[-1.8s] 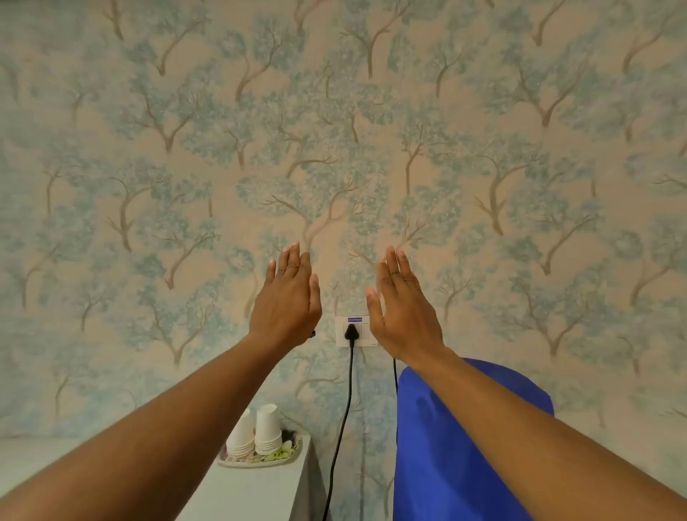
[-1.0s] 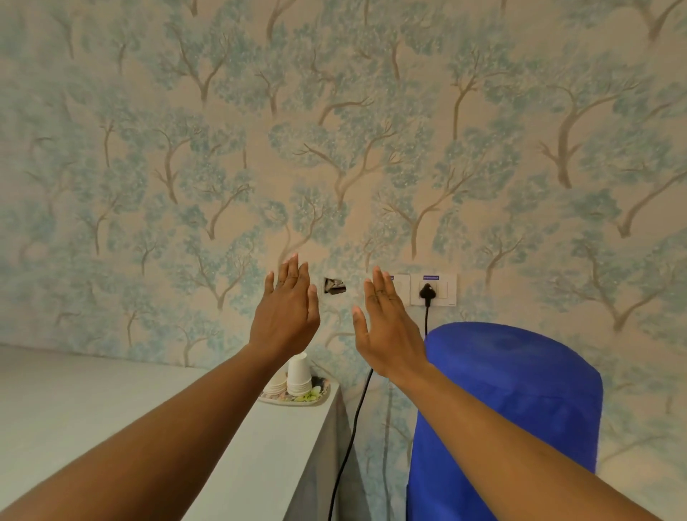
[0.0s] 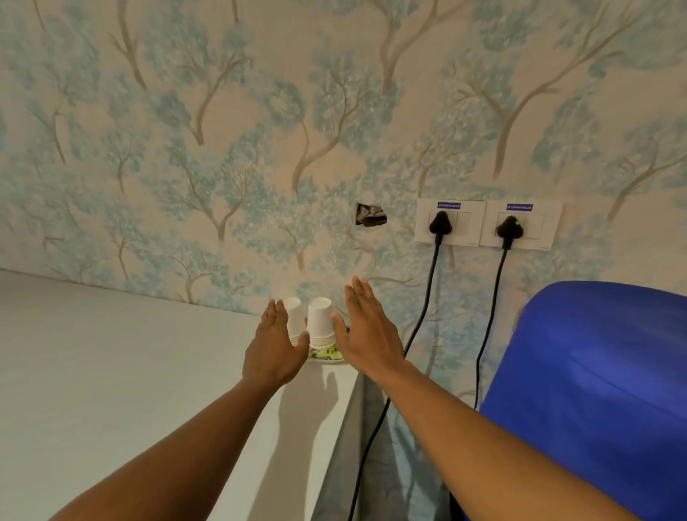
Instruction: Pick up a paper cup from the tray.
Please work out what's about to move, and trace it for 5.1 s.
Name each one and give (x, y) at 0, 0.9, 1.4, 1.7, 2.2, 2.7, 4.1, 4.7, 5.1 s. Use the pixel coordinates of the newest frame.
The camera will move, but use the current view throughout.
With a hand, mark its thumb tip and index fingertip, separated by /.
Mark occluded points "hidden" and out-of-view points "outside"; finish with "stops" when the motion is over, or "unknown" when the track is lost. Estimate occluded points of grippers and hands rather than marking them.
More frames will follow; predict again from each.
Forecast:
white paper cup: (320, 317) (318, 312) (317, 312) (318, 310) (319, 307) (319, 294) (333, 269) (329, 284) (330, 270)
left hand: (307, 330)/(279, 297) (324, 329)/(304, 330) (325, 329)/(310, 332) (325, 326)/(309, 329) (328, 322)/(305, 318) (326, 317)/(299, 309) (307, 306)/(315, 303) (301, 319)/(294, 313) (296, 319)/(293, 314)
right hand: (336, 311)/(348, 281) (314, 313)/(339, 294) (306, 313)/(329, 293) (306, 310)/(330, 289) (310, 305)/(332, 284) (309, 292)/(333, 272) (320, 265)/(340, 258) (312, 282)/(335, 271) (317, 266)/(340, 255)

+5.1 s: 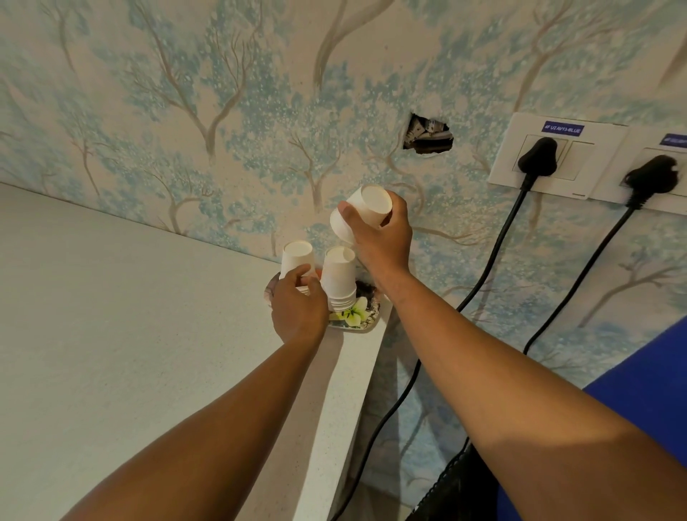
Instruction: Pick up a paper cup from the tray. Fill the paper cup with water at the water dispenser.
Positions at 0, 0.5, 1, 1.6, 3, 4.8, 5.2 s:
white paper cup: (361, 213) (376, 256) (384, 348) outside outside outside outside
left hand: (307, 273)/(302, 264) (324, 259)/(344, 260) (350, 316)/(348, 299) outside/(407, 460) outside outside outside
right hand: (343, 204)/(376, 192) (378, 243)/(403, 245) (371, 345)/(399, 331) outside/(454, 485) outside outside outside

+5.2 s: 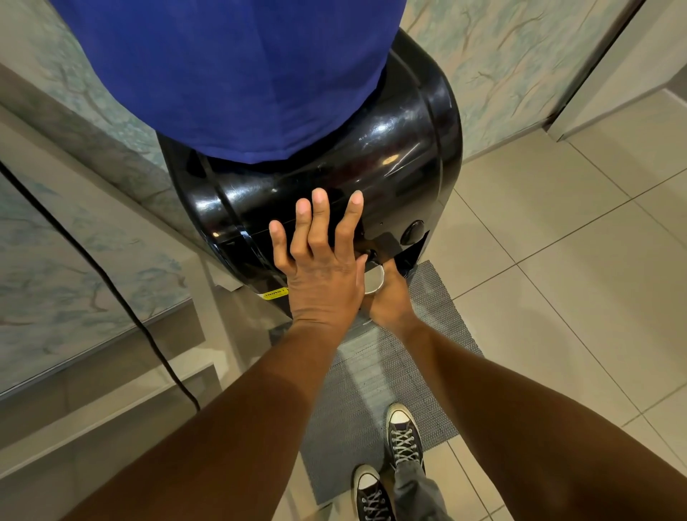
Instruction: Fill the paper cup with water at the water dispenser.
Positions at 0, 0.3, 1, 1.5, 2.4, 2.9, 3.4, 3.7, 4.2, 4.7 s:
right hand: (345, 292)/(363, 251) (343, 282)/(360, 252) (348, 287)/(361, 254) (337, 286)/(362, 248) (339, 287)/(365, 251) (340, 287)/(368, 254) (348, 284)/(367, 258) (350, 283)/(368, 256) (342, 287)/(364, 253) (360, 312)/(379, 279)

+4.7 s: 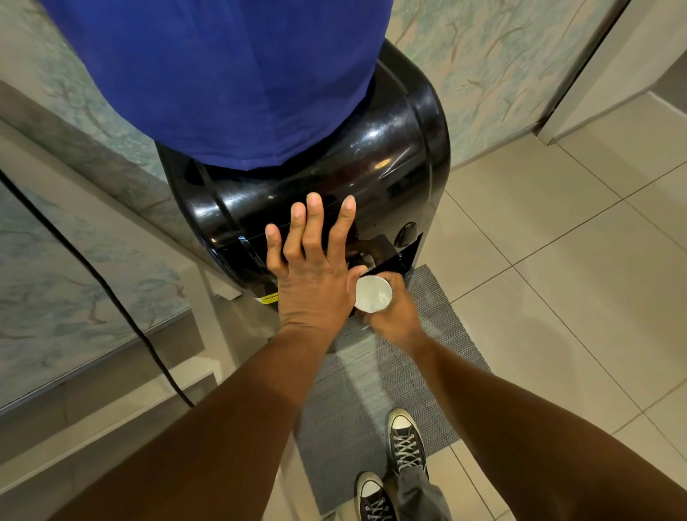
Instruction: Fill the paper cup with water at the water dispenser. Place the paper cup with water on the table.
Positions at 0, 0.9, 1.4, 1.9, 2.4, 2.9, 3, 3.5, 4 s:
white paper cup: (372, 294) (351, 303) (224, 265) outside hidden hidden hidden hidden hidden
left hand: (363, 263)/(340, 196) (303, 253)/(282, 190) (162, 261)/(119, 174) unknown
right hand: (358, 314)/(376, 282) (333, 339)/(355, 271) (200, 330)/(222, 220) outside unknown

